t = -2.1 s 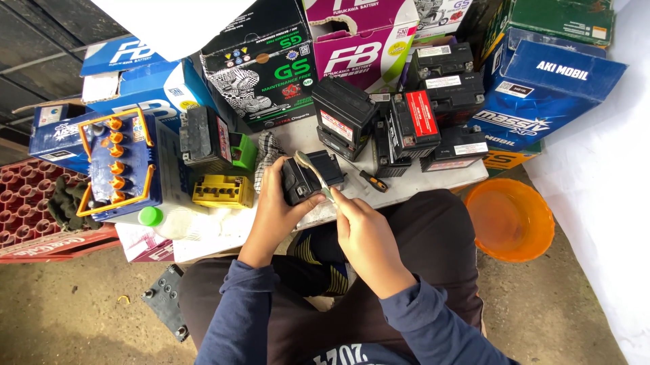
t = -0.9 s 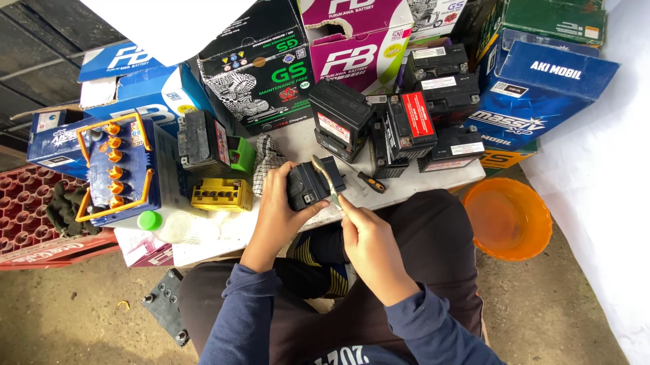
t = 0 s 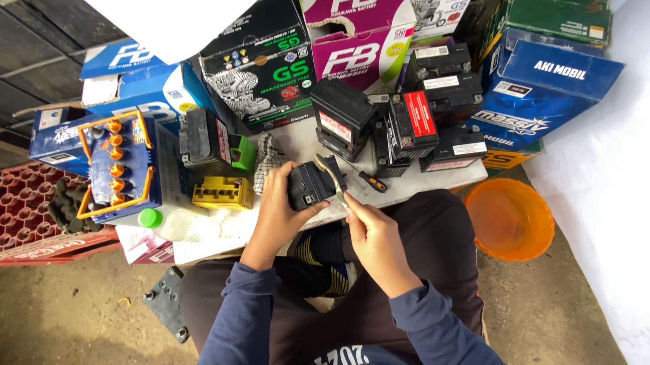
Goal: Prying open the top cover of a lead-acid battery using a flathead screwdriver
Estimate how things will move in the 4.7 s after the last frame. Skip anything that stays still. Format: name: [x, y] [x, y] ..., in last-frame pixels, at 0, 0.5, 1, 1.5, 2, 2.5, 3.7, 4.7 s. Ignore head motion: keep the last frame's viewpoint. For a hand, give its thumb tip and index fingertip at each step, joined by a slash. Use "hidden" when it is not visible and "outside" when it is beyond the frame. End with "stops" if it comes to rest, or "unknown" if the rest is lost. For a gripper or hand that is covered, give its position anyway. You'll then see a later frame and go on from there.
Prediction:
pale green toothbrush: [337, 187] [363, 177] [354, 185] [350, 189] [346, 175] [352, 199] [350, 195] [353, 192]
left hand: [331, 208]/[299, 163] [330, 207]/[298, 162] [330, 206]/[298, 161] [328, 206]/[294, 161] [330, 206]/[297, 161] [326, 202]/[291, 158] [320, 197]/[285, 159] [332, 195]/[291, 155]
right hand: [352, 214]/[341, 191] [375, 205]/[368, 186] [368, 204]/[359, 190] [362, 204]/[351, 187] [359, 198]/[352, 179] [365, 227]/[357, 205] [360, 230]/[357, 207] [364, 220]/[357, 200]

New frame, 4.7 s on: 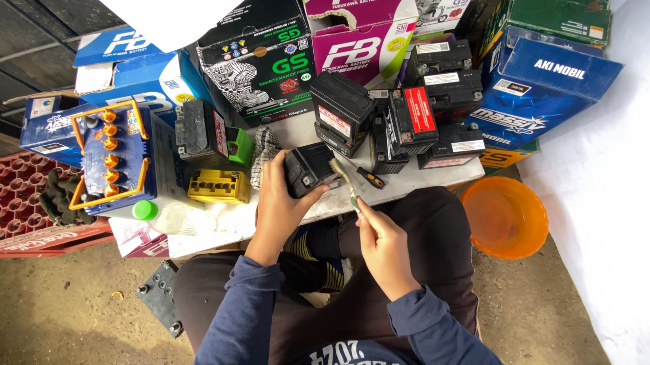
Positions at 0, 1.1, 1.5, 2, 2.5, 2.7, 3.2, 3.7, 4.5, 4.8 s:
pale green toothbrush: [351, 190] [343, 181] [341, 184] [337, 170] [321, 174] [306, 186] [300, 186] [297, 184] [309, 171] [298, 179]
left hand: [330, 192]/[289, 151] [327, 192]/[299, 131] [319, 200]/[278, 143] [319, 197]/[287, 159] [320, 198]/[288, 160] [319, 199]/[289, 159] [319, 199]/[289, 161] [319, 198]/[289, 162] [320, 201]/[286, 160] [320, 199]/[284, 162]
right hand: [362, 217]/[355, 197] [356, 206]/[348, 186] [356, 214]/[348, 192] [353, 197]/[347, 177] [339, 200]/[331, 177] [328, 218]/[317, 193] [322, 206]/[310, 187] [319, 204]/[308, 185] [326, 193]/[318, 173] [320, 209]/[310, 186]

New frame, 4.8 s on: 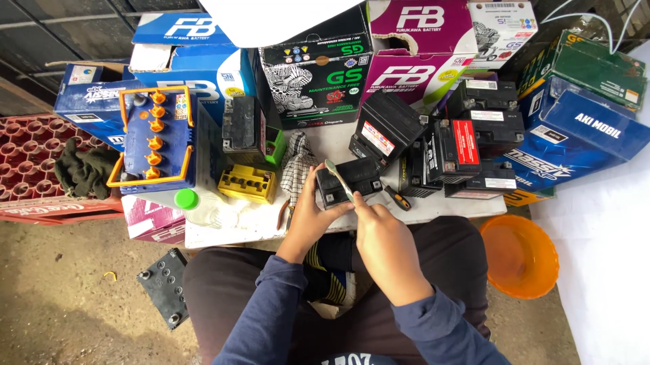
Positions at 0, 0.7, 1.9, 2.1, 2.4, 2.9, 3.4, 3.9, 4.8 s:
pale green toothbrush: [344, 186] [339, 186] [361, 213] [360, 216] [356, 214] [390, 206] [399, 217] [378, 201] [368, 192]
right hand: [363, 218]/[355, 194] [356, 216]/[348, 191] [381, 247]/[377, 221] [381, 251]/[376, 224] [375, 246]/[371, 221] [402, 242]/[400, 218] [405, 244]/[403, 226] [386, 231]/[384, 209] [378, 225]/[372, 202]

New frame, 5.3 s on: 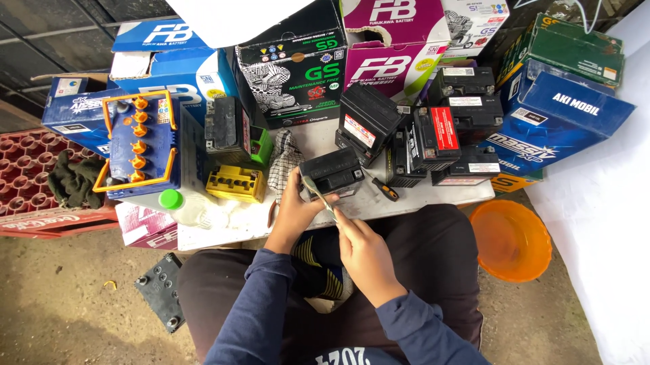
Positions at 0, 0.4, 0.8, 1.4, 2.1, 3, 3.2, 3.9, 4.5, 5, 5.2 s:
pale green toothbrush: [325, 202] [335, 214] [368, 164] [362, 138] [360, 150] [337, 183] [330, 201] [324, 207] [324, 208] [352, 199] [371, 163]
left hand: [341, 201]/[312, 167] [336, 203]/[313, 170] [336, 206]/[310, 169] [342, 223]/[312, 189] [322, 196]/[314, 151] [350, 211]/[319, 180] [346, 216]/[323, 177] [351, 213]/[324, 175] [350, 213]/[325, 175] [346, 212]/[323, 176] [352, 207]/[320, 174]
right hand: [339, 229]/[332, 208] [355, 242]/[350, 222] [369, 193]/[368, 177] [362, 166]/[362, 150] [364, 176]/[361, 160] [370, 203]/[348, 189] [361, 221]/[344, 201] [350, 239]/[335, 211] [350, 241]/[337, 211] [379, 233]/[365, 209] [376, 190]/[374, 170]

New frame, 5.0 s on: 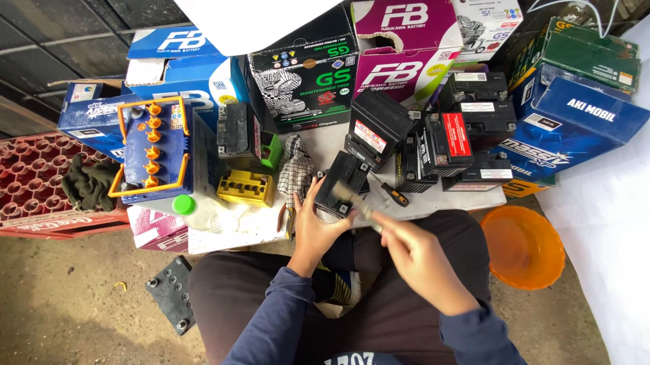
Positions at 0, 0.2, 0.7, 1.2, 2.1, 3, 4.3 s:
pale green toothbrush: [361, 205] [380, 168] [360, 147] [368, 165] [371, 177] [369, 210] [364, 190]
left hand: [354, 217]/[331, 180] [360, 212]/[329, 179] [357, 229]/[326, 186] [350, 225]/[325, 151] [334, 168]/[310, 153] [323, 164]/[311, 143] [325, 157]/[306, 141]
right hand: [387, 240]/[373, 215] [385, 195]/[382, 176] [367, 172]/[361, 163] [370, 191]/[365, 180] [376, 199]/[372, 183] [380, 235]/[379, 216] [374, 215]/[370, 197]

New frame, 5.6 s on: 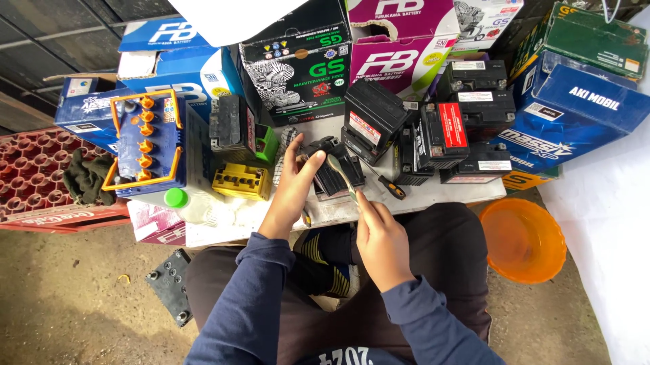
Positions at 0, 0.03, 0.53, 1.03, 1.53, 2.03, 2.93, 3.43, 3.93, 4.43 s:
pale green toothbrush: [348, 184] [348, 182] [349, 194] [351, 207] [352, 213] [346, 211] [338, 194] [369, 194] [358, 193] [355, 177]
left hand: [321, 152]/[300, 135] [321, 152]/[301, 135] [317, 155]/[308, 133] [318, 156]/[310, 135] [319, 153]/[308, 137] [319, 154]/[311, 139] stops
right hand: [361, 212]/[356, 192] [360, 209]/[354, 190] [364, 224]/[358, 201] [365, 235]/[359, 213] [365, 240]/[359, 221] [358, 237]/[352, 217] [352, 216]/[346, 198] [381, 219]/[376, 201] [367, 219]/[364, 201] [365, 205]/[361, 185]

